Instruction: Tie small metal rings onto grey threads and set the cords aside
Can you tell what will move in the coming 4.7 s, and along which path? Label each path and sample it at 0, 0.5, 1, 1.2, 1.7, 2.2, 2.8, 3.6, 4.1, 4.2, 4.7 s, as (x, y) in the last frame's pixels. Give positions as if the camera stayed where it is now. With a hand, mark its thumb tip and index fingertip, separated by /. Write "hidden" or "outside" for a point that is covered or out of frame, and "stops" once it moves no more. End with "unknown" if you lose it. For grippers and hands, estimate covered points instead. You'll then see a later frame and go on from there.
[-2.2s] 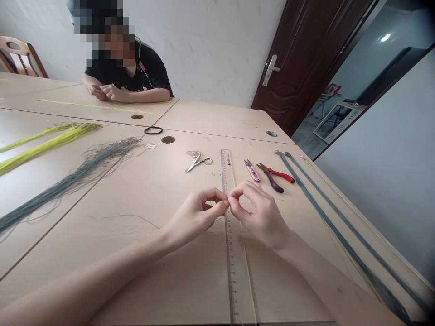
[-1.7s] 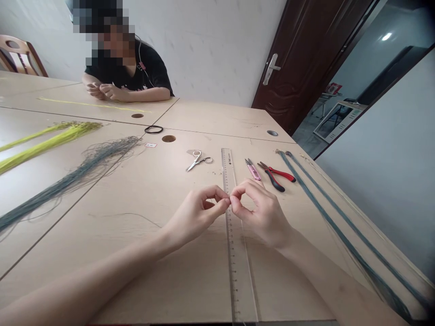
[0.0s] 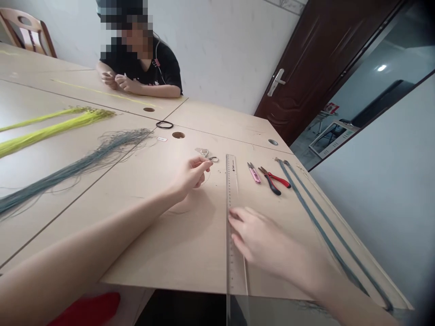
clear plastic ruler: (236, 234) (274, 228) (362, 214) (359, 163) (320, 169) (297, 186) (288, 188) stops
grey thread with small metal ring: (180, 210) (183, 214) (199, 209) (212, 218) (230, 216) (231, 227) (228, 225) (230, 221) stops
left hand: (211, 165)/(208, 170) (220, 172)/(218, 177) (224, 177)/(219, 182) (232, 180)/(229, 188) (232, 179)/(230, 190) (239, 188)/(238, 198) (239, 190)/(241, 199) (240, 190)/(243, 200) stops

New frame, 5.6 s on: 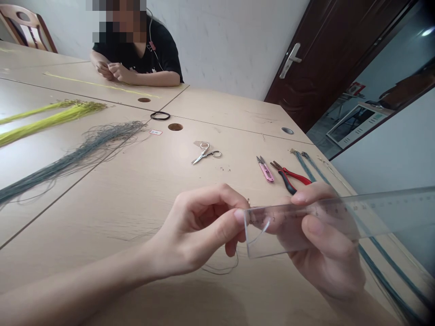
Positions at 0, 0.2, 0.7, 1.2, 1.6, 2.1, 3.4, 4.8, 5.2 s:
clear plastic ruler: (347, 219) (347, 219) (347, 219) (313, 167) (246, 193) (248, 189) stops
grey thread with small metal ring: (228, 271) (227, 271) (228, 270) (225, 255) (226, 259) (221, 263) (230, 267) (228, 271) (224, 238)
left hand: (244, 213)/(248, 230) (245, 215)/(249, 230) (245, 213)/(249, 230) (236, 193)/(236, 206) (239, 196)/(236, 213) (240, 214)/(239, 224) (245, 221)/(248, 236) (246, 232)/(254, 240) (245, 233)/(255, 240)
right hand: (306, 217)/(316, 208) (305, 218)/(314, 209) (304, 217)/(317, 206) (276, 184)/(267, 207) (242, 215)/(252, 234) (250, 208)/(250, 215) (259, 230)/(256, 234) (258, 230)/(264, 236) (260, 234)/(266, 237)

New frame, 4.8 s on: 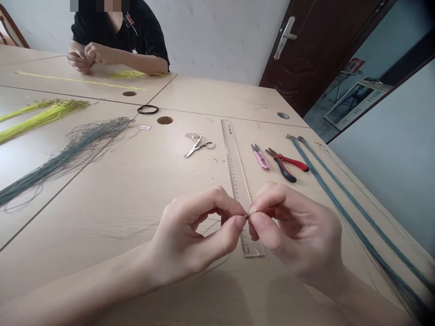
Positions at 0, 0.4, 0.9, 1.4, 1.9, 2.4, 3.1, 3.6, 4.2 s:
grey thread with small metal ring: (219, 263) (214, 230) (214, 233) (213, 236) stops
left hand: (237, 223)/(244, 231) (236, 223)/(246, 230) (238, 229)/(247, 237) (239, 232)/(254, 240) (238, 234)/(251, 243) stops
right hand: (249, 220)/(254, 226) (251, 224)/(256, 226) (253, 228)/(255, 235) (255, 231)/(257, 233) (256, 233)/(256, 235) (254, 232)/(255, 234) (256, 231)/(256, 233) (257, 232)/(256, 235) (258, 233)/(256, 237)

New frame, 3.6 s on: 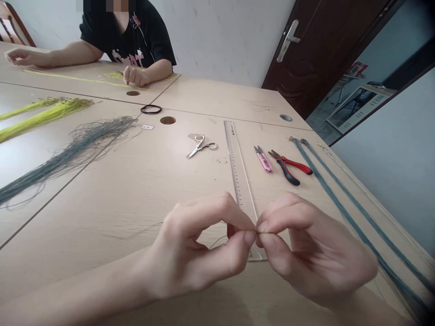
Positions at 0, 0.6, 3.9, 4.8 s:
right hand: (262, 236)/(263, 239) (263, 237)/(262, 241) (237, 162)/(232, 166) (236, 162)/(232, 167)

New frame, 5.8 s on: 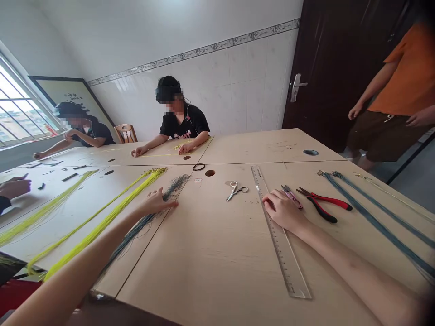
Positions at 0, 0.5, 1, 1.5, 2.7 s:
left hand: (174, 197)/(165, 188) (171, 186)/(166, 182) (183, 179)/(176, 176) (182, 171)/(178, 167) (185, 174)/(183, 172)

